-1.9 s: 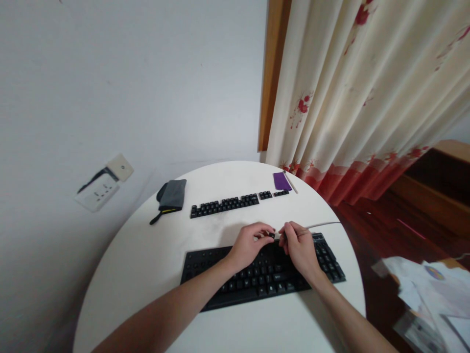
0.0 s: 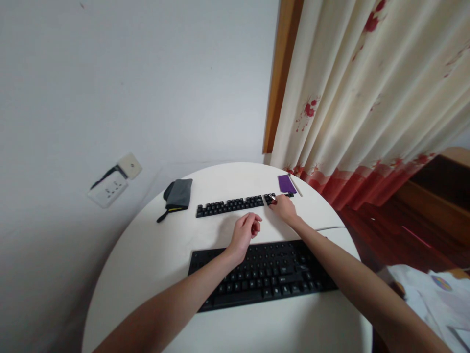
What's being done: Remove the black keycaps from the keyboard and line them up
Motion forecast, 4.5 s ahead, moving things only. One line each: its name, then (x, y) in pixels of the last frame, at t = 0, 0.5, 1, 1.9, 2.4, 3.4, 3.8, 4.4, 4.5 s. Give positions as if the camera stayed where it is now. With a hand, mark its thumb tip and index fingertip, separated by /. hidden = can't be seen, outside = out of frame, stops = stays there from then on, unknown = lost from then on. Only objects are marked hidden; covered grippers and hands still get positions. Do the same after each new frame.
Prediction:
wire keycap puller with black handle: (279, 199) (291, 196) (322, 244) (318, 247) (317, 238) (296, 234) (302, 233) (290, 230) (291, 218)
black keycap: hidden hidden hidden (310, 257) (302, 249) (279, 236) (273, 232) (275, 227) (279, 217)
left hand: (256, 213)/(260, 222) (257, 213)/(261, 222) (256, 214)/(261, 222) (257, 214)/(261, 222) (268, 221)/(271, 224) (280, 237)/(279, 234) (274, 230)/(276, 228) (269, 223)/(270, 221) (262, 217)/(265, 219)
right hand: (272, 207)/(274, 206) (284, 195)/(283, 203) (318, 234)/(312, 243) (308, 243)/(305, 252) (306, 230)/(302, 240) (287, 227)/(283, 236) (296, 224)/(290, 231) (276, 229)/(275, 227) (279, 220)/(279, 218)

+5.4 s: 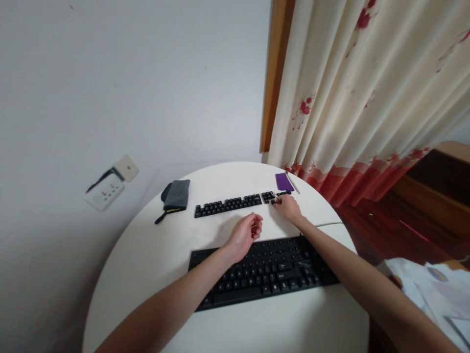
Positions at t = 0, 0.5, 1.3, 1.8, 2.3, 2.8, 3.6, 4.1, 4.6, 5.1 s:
wire keycap puller with black handle: (281, 197) (281, 196) (319, 212) (321, 244) (317, 244) (322, 244) (294, 234) (296, 238) (295, 235) (289, 220)
black keycap: hidden hidden hidden hidden (310, 255) (311, 254) (278, 236) (279, 240) (275, 232) (280, 219)
left hand: (257, 214)/(260, 220) (257, 214)/(261, 220) (257, 214)/(261, 220) (258, 214)/(261, 220) (259, 214)/(261, 220) (259, 216)/(262, 221) (278, 238)/(282, 230) (279, 239)/(278, 239) (274, 233)/(274, 229) (265, 218)/(268, 220)
right hand: (275, 205)/(276, 205) (275, 203)/(275, 203) (322, 200)/(310, 211) (316, 236)/(314, 246) (309, 238)/(307, 246) (314, 236)/(313, 248) (289, 224)/(285, 236) (287, 230)/(283, 242) (291, 231)/(281, 231) (280, 222)/(279, 218)

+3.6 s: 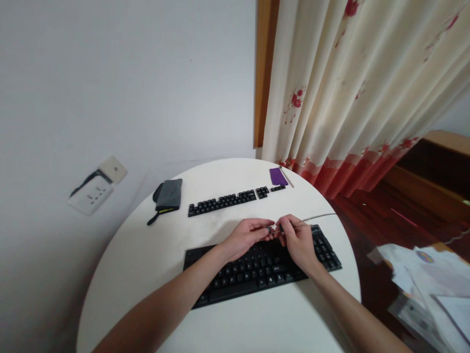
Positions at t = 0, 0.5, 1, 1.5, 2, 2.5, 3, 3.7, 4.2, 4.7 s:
wire keycap puller with black handle: (287, 227) (289, 231) (288, 228) (283, 214) (279, 197) (278, 192) (277, 191) (291, 186) (330, 230) (317, 235)
black keycap: (271, 230) (272, 234) (268, 226) (274, 213) (274, 199) (271, 196) stops
left hand: (272, 233)/(275, 224) (272, 233)/(272, 233) (268, 228)/(268, 224) (258, 213)/(262, 215) (254, 211)/(258, 219) stops
right hand: (282, 218)/(278, 230) (280, 224)/(277, 236) (284, 225)/(275, 225) (274, 216)/(273, 212) (276, 204)/(275, 201) (274, 200)/(275, 199) (272, 198)/(273, 197) (287, 184)/(282, 194) (323, 221)/(326, 235) (308, 231)/(309, 239)

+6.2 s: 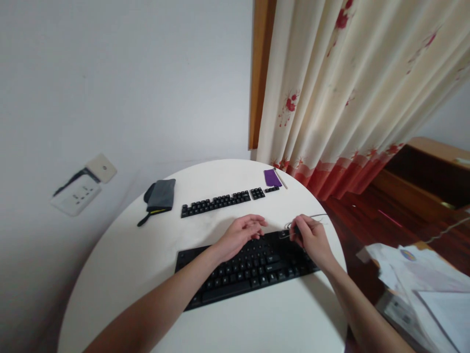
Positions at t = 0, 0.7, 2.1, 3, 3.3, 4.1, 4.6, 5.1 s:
wire keycap puller with black handle: (300, 228) (279, 231) (284, 207) (277, 193) (275, 192) (324, 219) (318, 231) (319, 232)
black keycap: (283, 236) (264, 232) (273, 207) (270, 196) stops
left hand: (261, 226)/(265, 222) (264, 235)/(267, 232) (250, 214)/(256, 214) (247, 212)/(251, 218) stops
right hand: (295, 216)/(293, 231) (272, 224)/(271, 239) (274, 210)/(273, 207) (273, 198)/(275, 198) (272, 197)/(273, 197) (324, 208)/(317, 219) (311, 225)/(312, 238) (311, 225)/(311, 239)

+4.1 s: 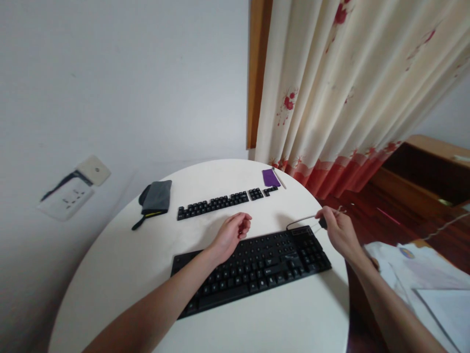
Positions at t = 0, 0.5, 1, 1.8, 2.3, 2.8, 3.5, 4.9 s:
wire keycap puller with black handle: (324, 221) (318, 232) (319, 233) (290, 215) (277, 225) (276, 226) (278, 226) (283, 204)
black keycap: hidden (309, 242) (308, 244) (270, 227) (260, 229) (260, 228) (259, 229) (273, 201)
left hand: (247, 215)/(250, 220) (247, 215)/(250, 220) (247, 216)/(250, 220) (257, 225)/(261, 219) (260, 230)/(264, 225) (261, 233)/(262, 227) (260, 231)/(262, 227) (251, 217)/(253, 224)
right hand: (324, 209)/(317, 220) (311, 226)/(312, 240) (310, 227)/(310, 240) (279, 208)/(277, 221) (267, 219)/(265, 233) (268, 220)/(266, 231) (269, 219)/(267, 229) (275, 206)/(273, 204)

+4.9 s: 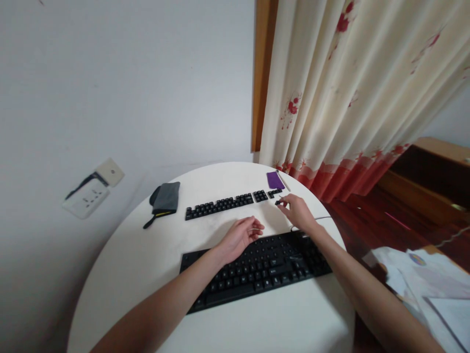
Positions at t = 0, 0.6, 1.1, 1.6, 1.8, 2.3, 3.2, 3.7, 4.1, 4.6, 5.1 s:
wire keycap puller with black handle: (287, 206) (289, 197) (285, 195) (284, 194) (282, 193) (281, 192) (283, 194) (328, 225) (333, 235) (329, 233) (328, 226)
right hand: (279, 208)/(278, 205) (283, 204)/(286, 203) (281, 200)/(280, 200) (282, 201)/(282, 201) (280, 198)/(280, 198) (279, 198)/(279, 198) (280, 198)/(282, 199) (332, 212)/(318, 223) (327, 227)/(324, 242) (320, 225)/(320, 240) (323, 217)/(321, 233)

